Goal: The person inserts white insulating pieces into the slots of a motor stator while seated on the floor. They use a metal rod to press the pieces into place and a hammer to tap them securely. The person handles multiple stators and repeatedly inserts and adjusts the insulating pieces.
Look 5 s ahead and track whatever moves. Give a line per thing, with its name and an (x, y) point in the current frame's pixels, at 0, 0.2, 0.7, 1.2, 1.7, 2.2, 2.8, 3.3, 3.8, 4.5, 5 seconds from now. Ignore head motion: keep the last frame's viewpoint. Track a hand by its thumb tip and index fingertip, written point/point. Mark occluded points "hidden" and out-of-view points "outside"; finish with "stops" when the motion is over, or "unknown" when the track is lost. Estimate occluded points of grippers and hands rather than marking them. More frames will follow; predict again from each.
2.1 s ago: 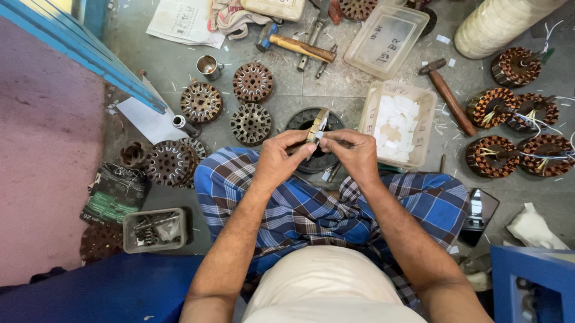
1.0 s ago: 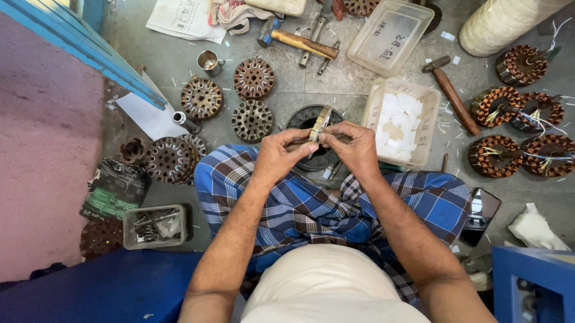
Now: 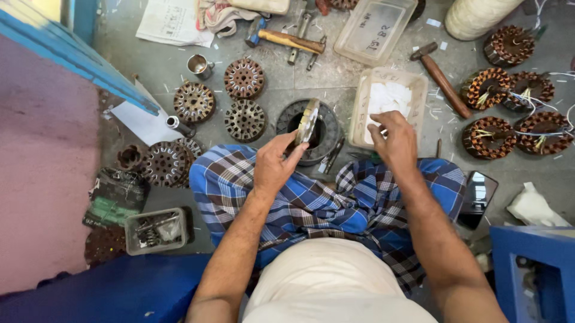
small white insulating piece: hidden hidden (380, 128) (338, 170) (337, 168) (324, 178) (310, 134) (309, 135) (312, 134) (311, 135) (308, 137)
left hand: (307, 144)/(298, 131) (306, 141)/(298, 130) (310, 150)/(299, 130) (329, 168)/(334, 170) (332, 169)/(331, 167) (321, 175)/(317, 172) (305, 147)/(299, 132) (303, 148)/(299, 133) (305, 148)/(302, 130) (304, 148)/(302, 134) (302, 146)/(293, 131)
right hand: (370, 128)/(373, 118) (372, 144)/(377, 129) (378, 131)/(382, 125) (348, 171)/(344, 162) (341, 174)/(341, 171) (328, 190)/(327, 171) (314, 139)/(313, 131) (312, 137)/(314, 130) (319, 137)/(316, 132) (313, 138)/(314, 132) (311, 141)/(310, 132)

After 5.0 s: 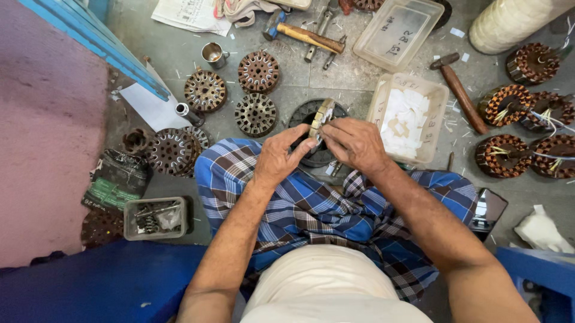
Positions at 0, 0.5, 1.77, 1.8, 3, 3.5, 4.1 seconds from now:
stator with white slot liners and yellow centre: (321, 121) (314, 122) (314, 123) (314, 123) (255, 59) (261, 67) (261, 67)
bare dark metal stator: (255, 114) (255, 114) (255, 114) (255, 114) (255, 114) (255, 114) (291, 100)
clear plastic tub of white insulating pieces: (407, 118) (407, 118) (416, 114) (417, 113) (412, 106) stops
left hand: (314, 143)/(306, 127) (306, 135)/(299, 115) (300, 128)/(293, 115) (299, 128)/(292, 116) (280, 111)/(278, 113) (246, 113)/(252, 116) (255, 113)/(258, 111)
right hand: (323, 138)/(323, 129) (417, 127)/(424, 116) (444, 119)/(465, 114) (443, 119)/(465, 113) (250, 83)/(235, 31) (249, 107)/(211, 97) (278, 132)/(272, 57)

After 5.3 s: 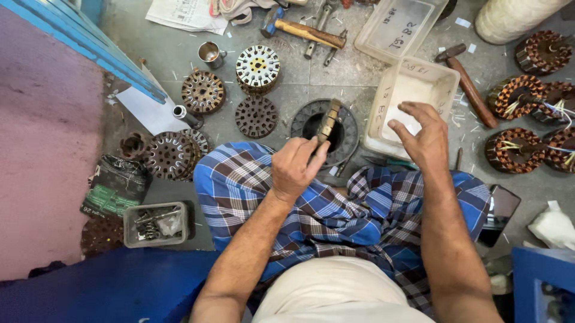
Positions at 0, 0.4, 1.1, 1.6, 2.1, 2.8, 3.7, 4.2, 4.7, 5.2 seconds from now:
long metal file rod with black handle: (459, 160) (459, 160) (459, 160) (459, 160) (459, 160) hidden (365, 190) (366, 187) (365, 180) (369, 176)
left hand: (327, 145)/(318, 140) (330, 144)/(315, 132) (320, 136)/(317, 123) (329, 134)/(323, 120) (337, 133)/(333, 119) stops
right hand: (391, 124)/(401, 108) (382, 138)/(385, 127) (355, 178)/(357, 163) (361, 185)/(361, 176) (480, 165)/(491, 173) unknown

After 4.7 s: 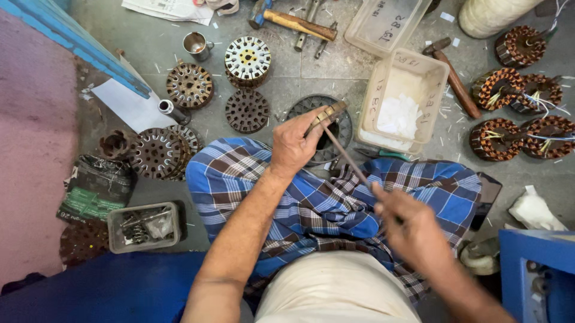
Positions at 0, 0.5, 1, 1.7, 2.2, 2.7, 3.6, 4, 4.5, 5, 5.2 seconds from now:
long metal file rod with black handle: (358, 172) (361, 168) (371, 187) (365, 176) (363, 175) (365, 169) (372, 165) (377, 165) (380, 180) (384, 179) (394, 185)
right hand: (381, 207)/(374, 188) (382, 202)/(375, 187) (392, 234)/(390, 202) (387, 219)/(384, 194) (384, 216)/(382, 194) (387, 211)/(387, 186) (394, 200)/(389, 186) (394, 199)/(392, 180) (400, 220)/(405, 195) (406, 224)/(412, 198) (420, 236)/(422, 207)

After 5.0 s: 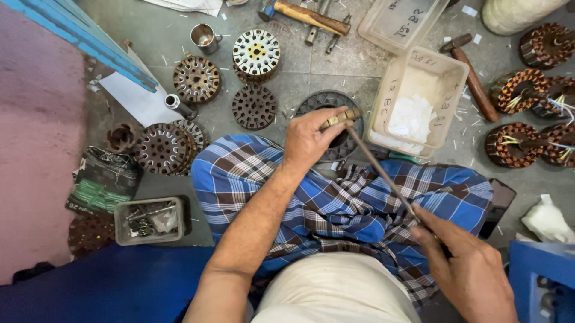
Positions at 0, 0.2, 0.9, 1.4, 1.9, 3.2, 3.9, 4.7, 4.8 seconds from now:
long metal file rod with black handle: (394, 187) (403, 192) (455, 102) (417, 70) (411, 73) (311, 81) (329, 89) (338, 86) (347, 83)
right hand: (415, 234)/(422, 208) (428, 246)/(432, 216) (558, 77)/(537, 67) (559, 19)/(511, 30) (540, 34)/(506, 40) outside outside/(435, 17) outside/(444, 17) outside/(457, 21)

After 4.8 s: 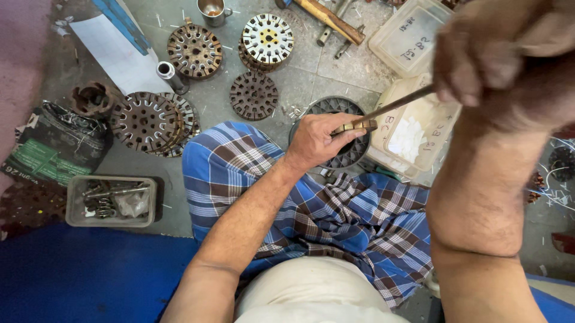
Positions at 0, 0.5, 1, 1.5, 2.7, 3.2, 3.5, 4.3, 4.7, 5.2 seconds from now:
bare dark metal stator: (355, 127) (353, 125) (353, 124) (353, 125) (338, 113) (348, 135) (355, 134) (352, 127) (351, 131) (357, 134)
long metal file rod with black handle: (424, 92) (439, 93) (433, 87) (457, 96) (361, 239) (376, 221) stops
left hand: (361, 133)/(360, 120) (363, 132)/(361, 118) (361, 131)/(361, 118) (360, 132)/(359, 117) (332, 115)/(331, 95) (341, 138)/(343, 111) (348, 136)/(346, 110) (346, 130)/(345, 120) (348, 133)/(348, 120) (348, 143)/(347, 126)
right hand: outside/(522, 58) outside/(530, 80) outside/(526, 61) outside/(513, 53) (346, 204)/(353, 191) (377, 147)/(379, 132) (382, 146)/(383, 135) (370, 148)/(371, 146) (365, 152)/(365, 147) (372, 143)/(383, 127)

